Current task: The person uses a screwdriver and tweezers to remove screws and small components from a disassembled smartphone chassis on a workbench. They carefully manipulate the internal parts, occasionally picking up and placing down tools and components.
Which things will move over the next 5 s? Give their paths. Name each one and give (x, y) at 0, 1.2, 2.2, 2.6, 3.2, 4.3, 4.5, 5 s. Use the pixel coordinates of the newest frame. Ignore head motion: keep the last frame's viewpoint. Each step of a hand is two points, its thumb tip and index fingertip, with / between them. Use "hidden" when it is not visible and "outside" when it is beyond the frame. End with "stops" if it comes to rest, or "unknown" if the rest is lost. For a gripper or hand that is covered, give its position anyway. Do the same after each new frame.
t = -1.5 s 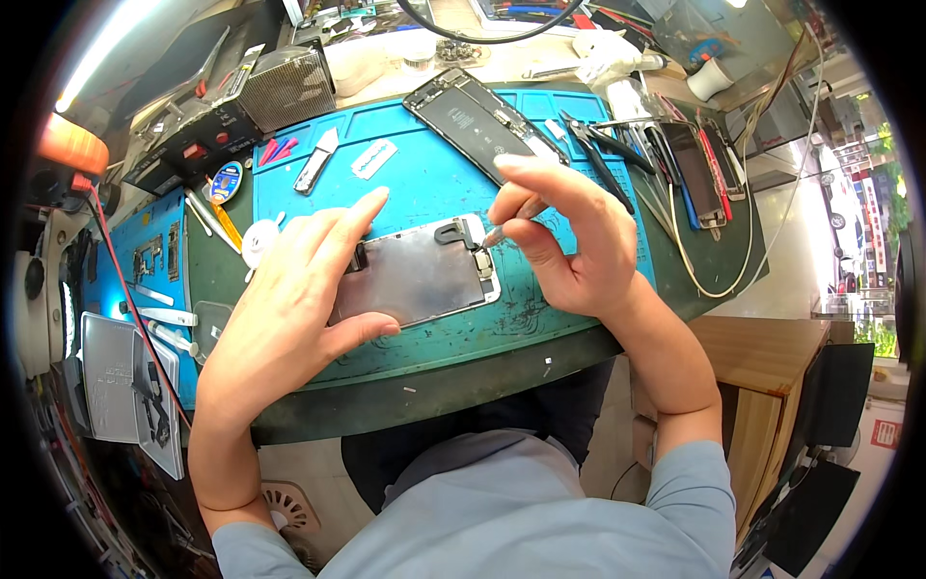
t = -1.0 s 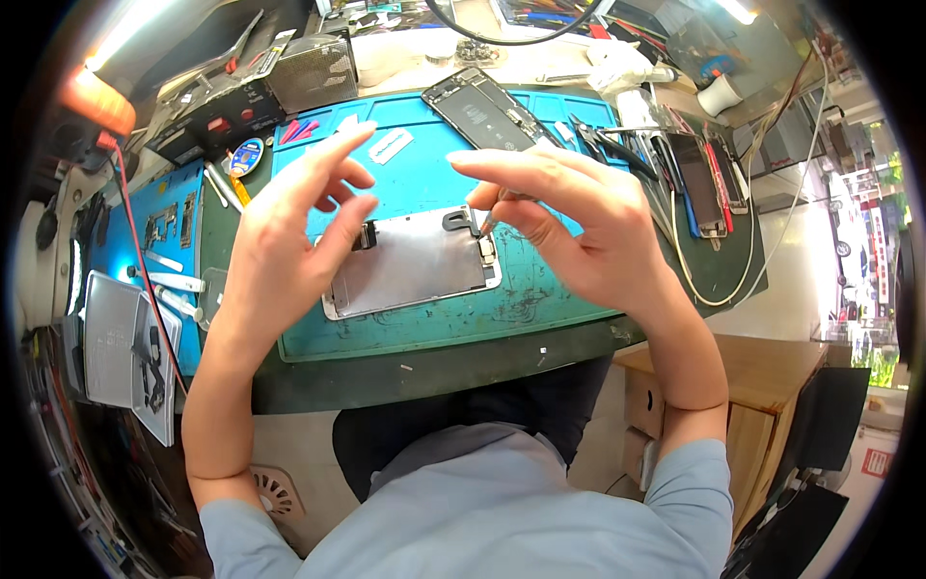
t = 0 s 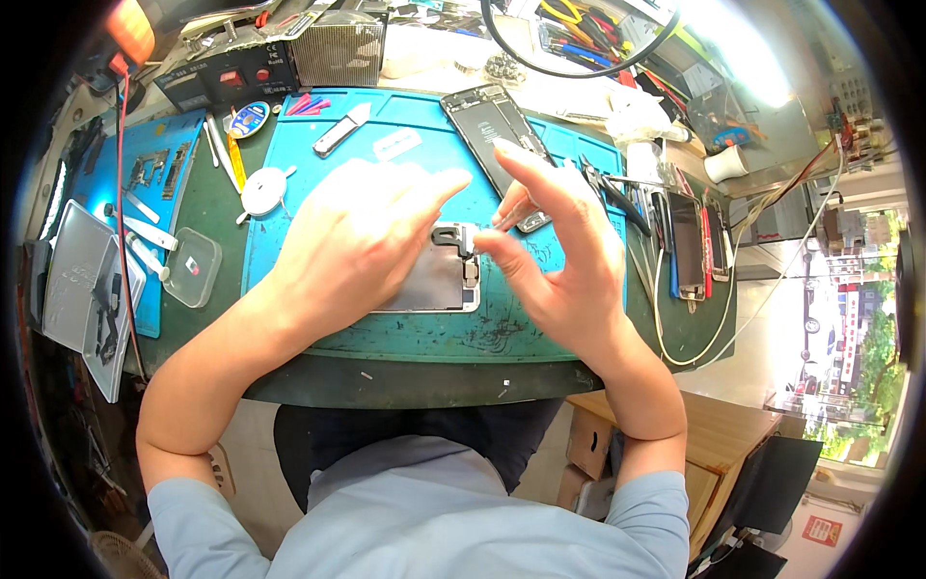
silver precision screwdriver: (512, 216) (577, 203) (516, 227) (520, 215) (521, 216) (522, 218) (524, 217) (528, 231)
left hand: (425, 218)/(454, 181) (443, 208)/(434, 198) (444, 248)/(439, 237) (439, 247)/(436, 233) (432, 246)/(431, 234) (435, 263)/(437, 249) (435, 263)/(438, 249) (442, 262)/(441, 247)
right hand: (498, 234)/(492, 147) (574, 202)/(625, 126) (497, 227)/(493, 170) (503, 220)/(499, 148) (508, 220)/(510, 141) (510, 222)/(513, 144) (513, 220)/(517, 141) (510, 232)/(530, 157)

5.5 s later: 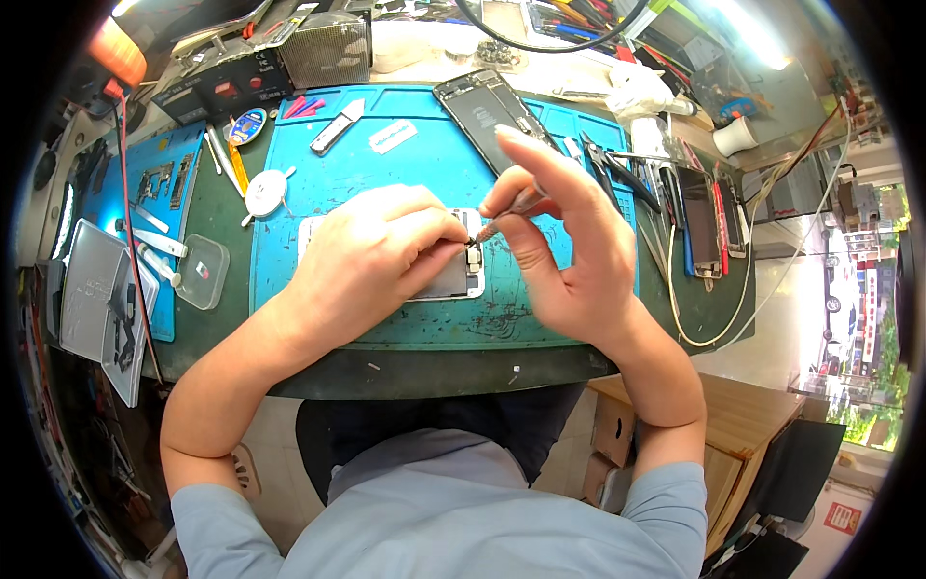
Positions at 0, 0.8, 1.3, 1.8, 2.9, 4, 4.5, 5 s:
silver precision screwdriver: (514, 210) (503, 226) (499, 233) (504, 223) (513, 227) (505, 241) (511, 228) (510, 221)
left hand: (447, 253)/(449, 238) (451, 271)/(457, 251) (449, 263)/(450, 239) (441, 260)/(441, 243) (446, 273)/(446, 252) (439, 268)/(435, 251) stops
right hand: (502, 213)/(499, 131) (487, 230)/(460, 169) (488, 252)/(463, 195) (484, 246)/(463, 164) (498, 240)/(489, 153) (485, 254)/(477, 192) (494, 246)/(473, 170) (498, 237)/(477, 158)

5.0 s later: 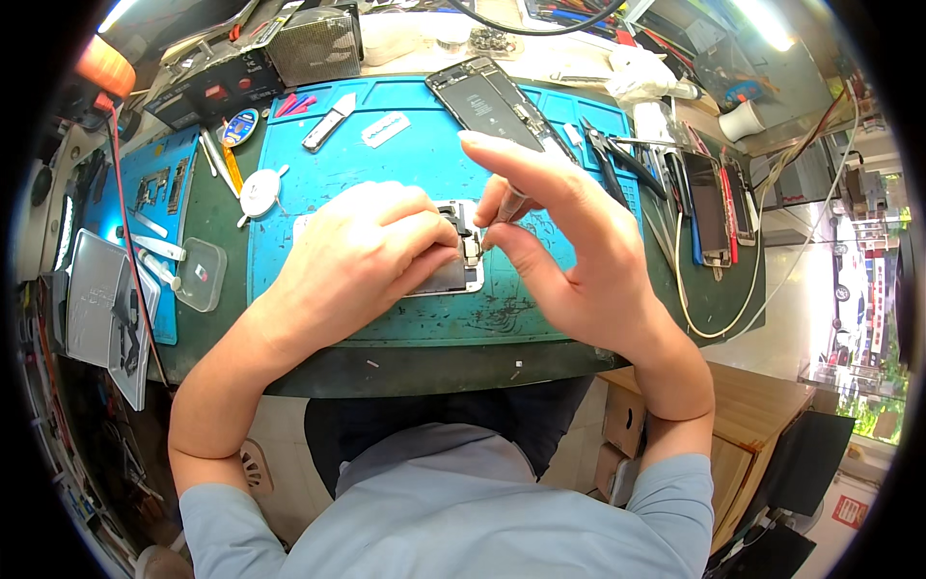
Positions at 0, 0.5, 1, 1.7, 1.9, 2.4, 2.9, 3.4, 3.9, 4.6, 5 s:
silver precision screwdriver: (505, 211) (513, 219) (503, 218) (482, 242) (486, 236) (492, 227) (494, 228) (516, 211) (558, 185) (548, 168) (535, 165)
left hand: (439, 261)/(438, 242) (445, 266)/(443, 248) (438, 268)/(443, 250) (440, 245)/(430, 236) (435, 241)/(425, 232) (427, 253)/(434, 233) (430, 258)/(437, 236) (438, 259)/(439, 241) (436, 236)/(435, 228) (146, 299)/(143, 294) (145, 290)/(143, 280)
right hand: (495, 228)/(467, 147) (499, 232)/(481, 142) (491, 225)/(462, 150) (470, 268)/(450, 200) (469, 251)/(437, 186) (473, 249)/(447, 164) (483, 239)/(456, 158) (501, 220)/(496, 131) (578, 183)/(615, 88) (566, 163)/(582, 92) (552, 160)/(562, 86)

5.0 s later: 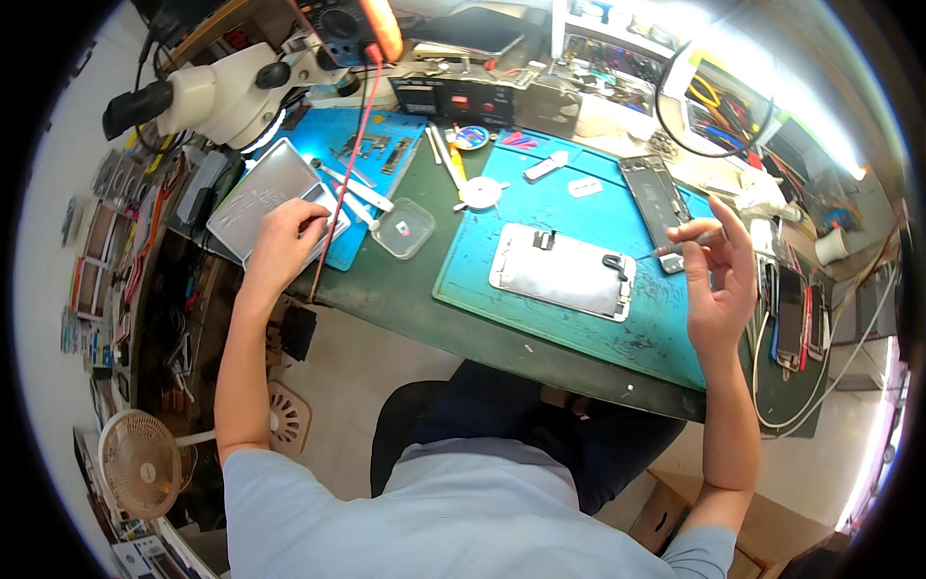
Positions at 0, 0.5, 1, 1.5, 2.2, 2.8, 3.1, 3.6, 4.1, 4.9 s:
white phone screen assembly with metal backplate: (561, 271) (561, 271) (573, 280) (593, 289) stops
silver precision screwdriver: (680, 245) (689, 246) (719, 213) (595, 232) (588, 236) stops
left hand: (319, 220)/(321, 212) (363, 213)/(368, 185) (518, 302)/(555, 222) (550, 256)/(558, 246) (547, 269)/(557, 259) (548, 244)/(555, 235) (546, 253)/(555, 240) (545, 267)/(557, 251) (549, 274)/(559, 260) (547, 271)/(556, 258)
right hand: (690, 244)/(707, 195) (695, 242)/(718, 189) (725, 206)/(756, 149) (593, 237)/(595, 171) (584, 242)/(578, 187) (585, 241)/(574, 183) (577, 244)/(574, 180) (589, 240)/(575, 179) (596, 239)/(587, 178) (573, 251)/(574, 187)

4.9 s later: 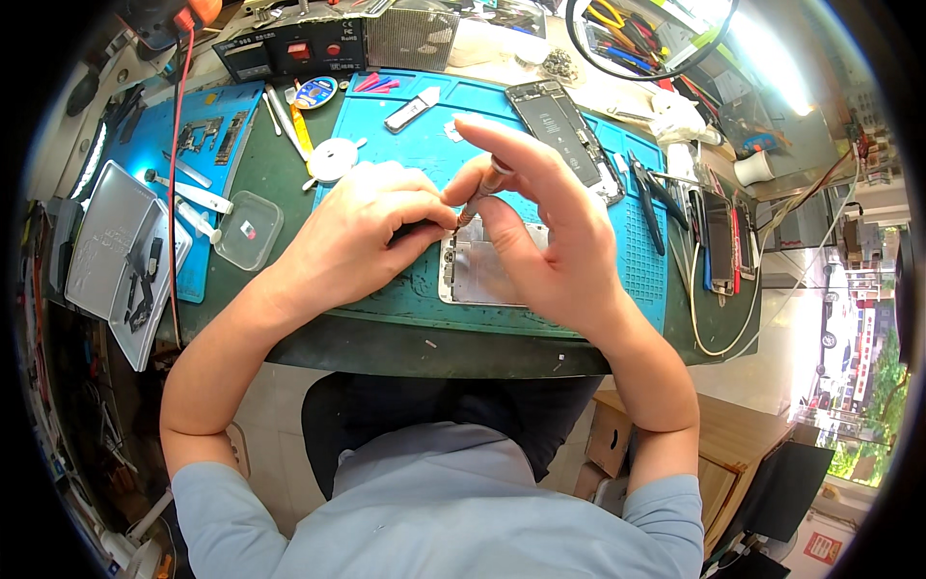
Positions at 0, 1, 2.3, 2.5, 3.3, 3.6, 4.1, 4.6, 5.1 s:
silver precision screwdriver: (483, 190) (587, 154) hidden hidden hidden hidden (642, 242) stops
gold precision screwdriver with black cap: hidden hidden hidden hidden hidden outside (514, 133) (563, 158) (598, 157)
left hand: (434, 238)/(444, 220) (434, 236)/(427, 226) (436, 204)/(428, 192) (445, 216)/(438, 204) (447, 208)/(443, 196) (426, 174)/(423, 163) (424, 160)/(425, 149) (427, 196)/(434, 184) (140, 224)/(138, 213)
right hand: (465, 214)/(457, 131) (543, 187)/(592, 96) outside outside outside outside (507, 151)/(506, 115) (570, 167)/(567, 146) (615, 149)/(628, 104)

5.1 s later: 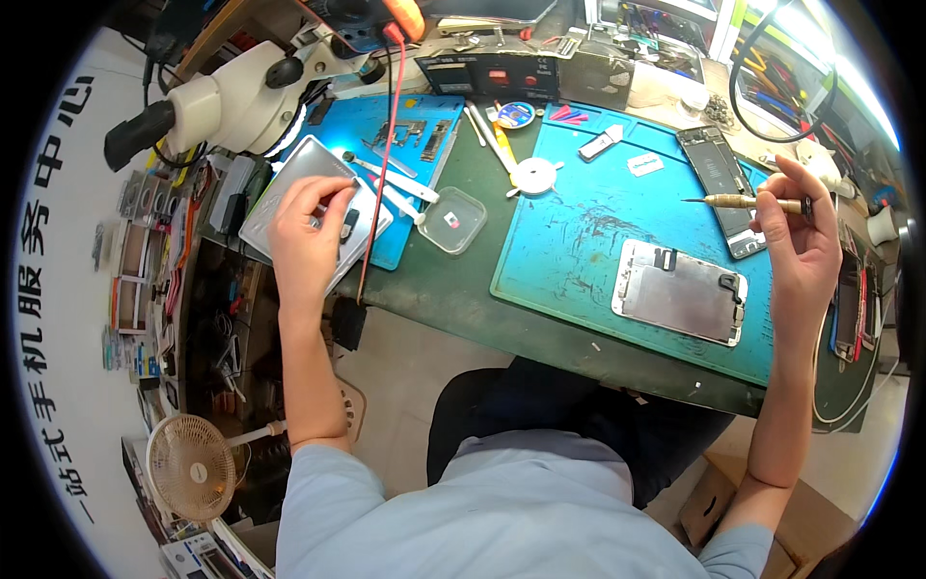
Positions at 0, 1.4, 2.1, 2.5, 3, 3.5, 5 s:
gold precision screwdriver with black cap: (748, 203) (663, 233) (668, 235) (664, 238) (655, 229) (660, 226) (662, 230)
left hand: (348, 192)/(347, 182) (611, 263)/(621, 248) (614, 267)/(627, 251) (614, 265)/(632, 251) (612, 248)/(625, 237) (616, 247)/(624, 236) (613, 275)/(621, 258)
right hand: (761, 197)/(771, 156) (647, 236)/(653, 177) (644, 246)/(650, 192) (632, 252)/(648, 199) (636, 243)/(643, 184) (641, 242)/(647, 171) (653, 240)/(655, 167)

